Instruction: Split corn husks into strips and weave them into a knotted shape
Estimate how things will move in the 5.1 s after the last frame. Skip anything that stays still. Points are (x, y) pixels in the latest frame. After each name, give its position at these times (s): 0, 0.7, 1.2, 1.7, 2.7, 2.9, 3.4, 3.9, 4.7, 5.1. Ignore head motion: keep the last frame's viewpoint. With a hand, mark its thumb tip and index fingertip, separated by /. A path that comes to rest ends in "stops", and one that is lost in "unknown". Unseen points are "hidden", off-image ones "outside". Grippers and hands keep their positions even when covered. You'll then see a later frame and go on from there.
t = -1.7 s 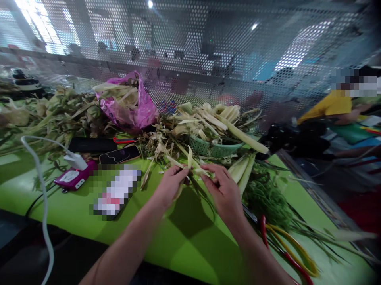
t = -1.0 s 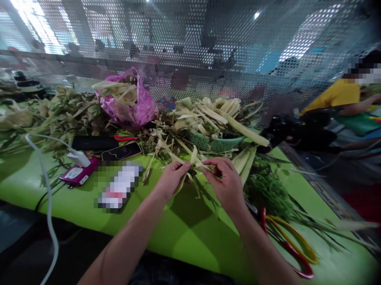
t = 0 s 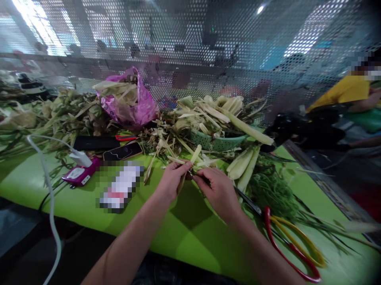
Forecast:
woven corn husk strips: (192, 165) (190, 163) (200, 167) (193, 169) (202, 168) (199, 166) (199, 174) (200, 174) (199, 171) (199, 170)
left hand: (193, 163)/(190, 164) (196, 167)/(189, 161) (207, 174)/(204, 167) (196, 172)/(197, 170) (200, 170)/(202, 171) (202, 172)/(202, 173) (205, 187)/(210, 183) (206, 181)/(208, 181) (205, 179)/(196, 172) (205, 179)/(196, 172)
right hand: (196, 176)/(196, 179) (196, 180)/(190, 176) (206, 168)/(208, 172) (202, 176)/(197, 174) (210, 169)/(208, 167) (205, 174)/(201, 172) (200, 176)/(209, 173) (205, 173)/(205, 169) (205, 172)/(203, 173) (207, 172)/(205, 176)

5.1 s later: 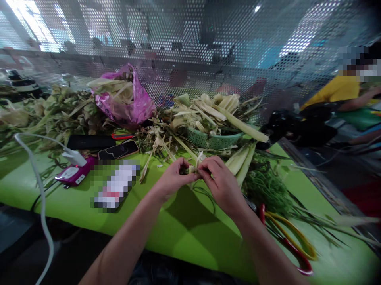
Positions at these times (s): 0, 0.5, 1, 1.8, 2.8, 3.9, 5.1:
left hand: (200, 176)/(191, 170) (198, 175)/(196, 172) (203, 178)/(199, 174) (209, 181)/(204, 176) (196, 171)/(191, 172) (195, 167)/(195, 174) (200, 168)/(199, 173)
right hand: (202, 169)/(201, 173) (203, 170)/(200, 171) (202, 172)/(201, 168) (201, 172)/(206, 173) (205, 164)/(204, 171) (204, 166)/(203, 173) (207, 164)/(203, 160)

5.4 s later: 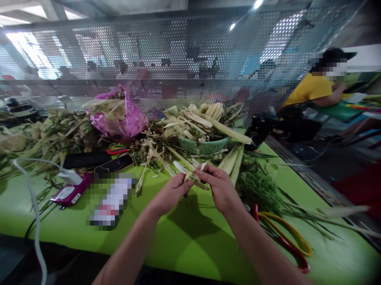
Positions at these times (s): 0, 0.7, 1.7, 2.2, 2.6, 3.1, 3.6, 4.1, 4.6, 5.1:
woven corn husk strips: (192, 176) (195, 178) (186, 170) (188, 172) (192, 179) (190, 176) (185, 169) (183, 170) (184, 171) (186, 172)
left hand: (195, 181)/(195, 186) (197, 189)/(202, 184) (183, 169)/(188, 178) (184, 170)/(185, 178) (190, 176)/(193, 187) (186, 173)/(192, 178) (187, 173)/(187, 164) (184, 172)/(182, 168) (184, 174)/(183, 169) (185, 173)/(183, 172)
right hand: (198, 171)/(199, 175) (197, 171)/(194, 163) (190, 175)/(194, 182) (195, 172)/(200, 179) (196, 172)/(200, 175) (204, 162)/(202, 165) (188, 177)/(190, 180) (185, 183)/(191, 188) (192, 173)/(189, 168) (193, 171)/(195, 176)

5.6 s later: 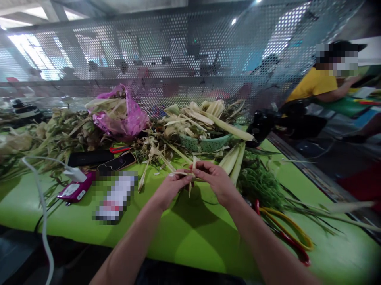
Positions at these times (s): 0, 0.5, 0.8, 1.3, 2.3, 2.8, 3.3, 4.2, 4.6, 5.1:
woven corn husk strips: (191, 173) (198, 176) (194, 175) (197, 176) (187, 167) (188, 171) (189, 170) (187, 171) (185, 167) (189, 170)
left hand: (194, 176)/(194, 176) (199, 182)/(199, 179) (198, 178)/(200, 183) (204, 189)/(206, 194) (185, 168)/(183, 167) (187, 168)/(187, 170) (186, 168)/(185, 171) (184, 167)/(183, 173) (186, 171)/(184, 165) (191, 175)/(189, 171)
right hand: (194, 169)/(192, 169) (198, 166)/(202, 171) (196, 169)/(194, 159) (194, 172)/(197, 175) (193, 172)/(196, 174) (195, 168)/(196, 173) (197, 166)/(199, 166) (191, 175)/(199, 183) (191, 169)/(193, 175) (194, 169)/(197, 172)

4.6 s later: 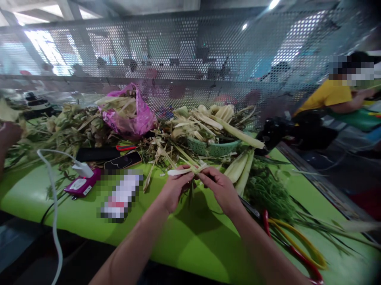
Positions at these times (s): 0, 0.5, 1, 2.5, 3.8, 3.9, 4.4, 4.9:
woven corn husk strips: (193, 171) (198, 174) (202, 177) (222, 170) (203, 183) (201, 180) (191, 183) (188, 185)
left hand: (195, 174)/(192, 169) (201, 180)/(198, 175) (205, 184)/(203, 177) (184, 197)/(187, 195) (208, 188)/(206, 184) (203, 181)/(201, 178) (189, 181)/(186, 179) (187, 180)/(184, 180)
right hand: (200, 173)/(201, 179) (203, 173)/(206, 176) (206, 170)/(209, 177) (227, 165)/(229, 164) (202, 182)/(204, 176) (206, 175)/(208, 170) (193, 185)/(197, 191) (193, 185)/(196, 188)

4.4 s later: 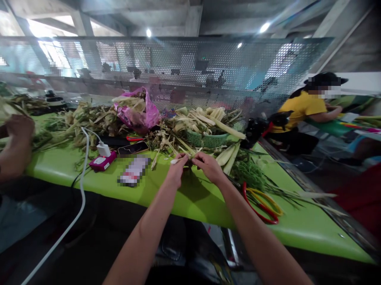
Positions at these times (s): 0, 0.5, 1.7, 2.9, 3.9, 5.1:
woven corn husk strips: (190, 159) (189, 159) (196, 160) (198, 158) (196, 157) (191, 159)
left hand: (189, 156)/(187, 157) (188, 155)/(185, 157) (198, 163)/(196, 160) (197, 161)/(192, 164) (197, 161)/(195, 156) (193, 158)/(190, 159)
right hand: (192, 160)/(195, 164) (193, 159)/(194, 162) (197, 156)/(198, 156) (202, 155)/(204, 155) (200, 154)/(197, 155) (195, 159)/(197, 163)

